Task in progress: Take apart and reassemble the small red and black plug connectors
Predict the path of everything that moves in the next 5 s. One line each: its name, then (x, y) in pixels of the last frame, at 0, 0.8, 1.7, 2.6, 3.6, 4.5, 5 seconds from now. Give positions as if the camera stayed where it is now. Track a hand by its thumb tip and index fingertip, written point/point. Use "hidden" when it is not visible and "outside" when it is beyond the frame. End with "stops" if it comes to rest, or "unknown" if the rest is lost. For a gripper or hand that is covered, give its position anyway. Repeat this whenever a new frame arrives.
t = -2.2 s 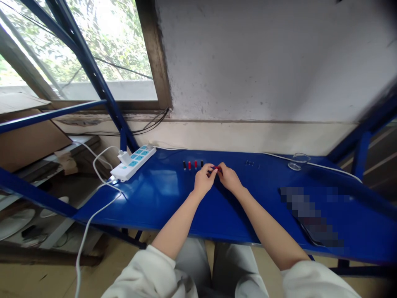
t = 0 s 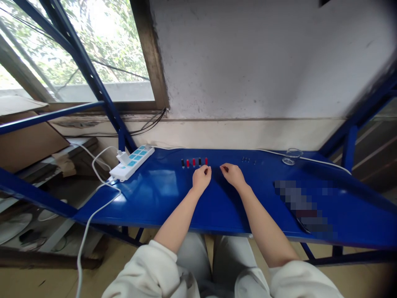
red plug connector: (207, 161) hidden (216, 164) (211, 164) (212, 167) (221, 153) (222, 152)
left hand: (210, 168)/(211, 172) (209, 166)/(206, 154) (213, 164)/(213, 164) (208, 160)/(208, 164) (206, 163)/(207, 164) (211, 170)/(214, 170) (212, 170)/(215, 170)
right hand: (222, 167)/(220, 170) (219, 168)/(217, 170) (223, 159)/(222, 170) (219, 162)/(217, 161) (211, 171)/(213, 171) (221, 158)/(221, 158) (221, 157)/(223, 157)

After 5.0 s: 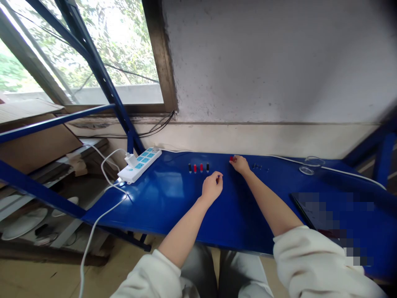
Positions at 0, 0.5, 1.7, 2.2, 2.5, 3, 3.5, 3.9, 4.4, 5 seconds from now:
black plug connector: (208, 167) (208, 167) (216, 170) (224, 172) (224, 173) (222, 173) (216, 172) (217, 173) (222, 176) (232, 162)
clear plastic sleeve: hidden hidden hidden hidden hidden hidden (230, 164) (221, 170) hidden hidden
left hand: (221, 177)/(224, 177) (220, 177)/(223, 176) (215, 171)/(216, 168) (221, 173)/(221, 171) (221, 172)/(221, 174) (218, 168)/(218, 179) (215, 167)/(217, 175) (220, 170)/(220, 173) (220, 170)/(220, 173) (219, 178)/(221, 179)
right hand: (231, 162)/(232, 162) (234, 163)/(233, 162) (230, 168)/(225, 176) (232, 168)/(231, 179) (231, 169)/(231, 179) (230, 170)/(231, 181) (239, 165)/(235, 173) (221, 177)/(220, 178) (220, 179)/(223, 181) (231, 165)/(233, 168)

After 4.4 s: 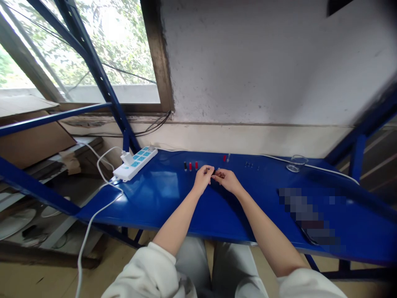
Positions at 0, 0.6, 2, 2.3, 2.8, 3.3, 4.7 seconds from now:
black plug connector: (215, 173) (226, 161) stops
red plug connector: (197, 166) (197, 166) hidden (195, 165) (216, 169) (216, 168) (212, 169)
left hand: (213, 168)/(214, 170) (213, 176)/(215, 177) (200, 170)/(195, 158) (199, 167)/(200, 164) (213, 168)/(213, 167) stops
right hand: (214, 176)/(216, 178) (225, 163)/(227, 166) (227, 164)/(230, 165) (227, 165)/(230, 165) (224, 161)/(222, 173) unknown

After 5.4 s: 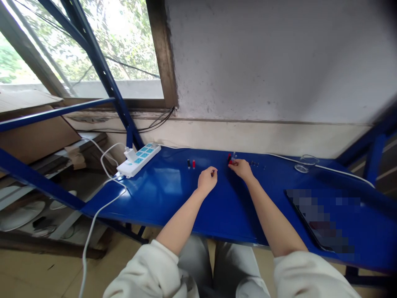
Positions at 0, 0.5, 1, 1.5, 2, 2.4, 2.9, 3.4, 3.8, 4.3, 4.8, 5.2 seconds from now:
red plug connector: (194, 165) (194, 165) (194, 165) (200, 164) (206, 164) (216, 168) (216, 165) (214, 164) (206, 162) (221, 173) (229, 164) (229, 165)
clear plastic sleeve: hidden hidden hidden hidden hidden hidden hidden hidden (222, 168) (236, 168) stops
left hand: (215, 172)/(218, 171) (217, 174)/(220, 174) (214, 172)/(214, 166) (198, 165)/(191, 157) (209, 165)/(210, 167) (219, 169)/(220, 167) (214, 163)/(213, 164) (217, 166)/(217, 164) (212, 162)/(210, 164) (225, 174)/(223, 174) (232, 167)/(229, 167) (232, 168)/(229, 169)
right hand: (230, 166)/(232, 167) (230, 164)/(231, 166) (232, 165)/(235, 167) (234, 168)/(237, 167) (225, 166)/(226, 174) (225, 164)/(224, 176) (222, 164)/(222, 171) (219, 168)/(219, 168) (224, 174)/(225, 174) (237, 170)/(237, 171) stops

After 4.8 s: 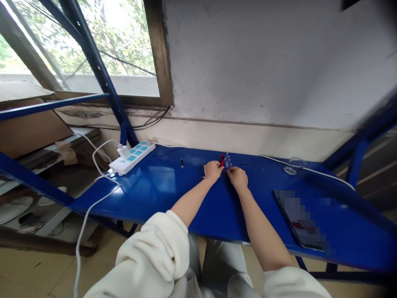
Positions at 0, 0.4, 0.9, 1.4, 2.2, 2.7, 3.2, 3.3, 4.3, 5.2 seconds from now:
black plug connector: (182, 163) (182, 163) (182, 163) (182, 162) (204, 166) (204, 167) (203, 167) (203, 167) (213, 173) (217, 174)
left hand: (224, 167)/(222, 167) (224, 169)/(221, 169) (204, 164)/(199, 154) (184, 163)/(184, 158) (204, 167)/(204, 166) (203, 166)/(203, 165) (202, 166)/(203, 165) (201, 166)/(202, 166) (217, 175)/(215, 173) (223, 177)/(225, 166)
right hand: (229, 171)/(229, 171) (228, 171)/(229, 172) (228, 173)/(231, 176) (209, 174)/(216, 184) (212, 166)/(211, 175) (211, 168)/(209, 173) (211, 170)/(208, 170) (210, 171)/(207, 169) (228, 177)/(228, 176) (228, 176)/(230, 176)

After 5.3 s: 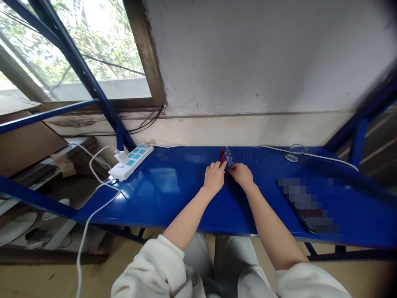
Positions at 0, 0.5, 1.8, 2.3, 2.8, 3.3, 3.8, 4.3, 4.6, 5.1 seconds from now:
black plug connector: (218, 169) (220, 169) (217, 163) (217, 163) (217, 164) (216, 164) (217, 164) (210, 166) (198, 164) (185, 162)
left hand: (223, 172)/(226, 162) (220, 170)/(222, 169) (216, 163)/(217, 161) (217, 163)/(219, 160) (217, 162)/(219, 163) (218, 161)/(217, 162) (219, 162)/(218, 162) (217, 168)/(214, 167) (202, 167)/(200, 168) (188, 165)/(185, 166)
right hand: (229, 171)/(231, 171) (229, 170)/(230, 170) (225, 173)/(226, 173) (224, 173)/(226, 172) (223, 172)/(224, 172) (221, 169)/(221, 170) (220, 170)/(220, 171) (213, 173)/(216, 175) (211, 174)/(211, 174) (214, 172)/(212, 173)

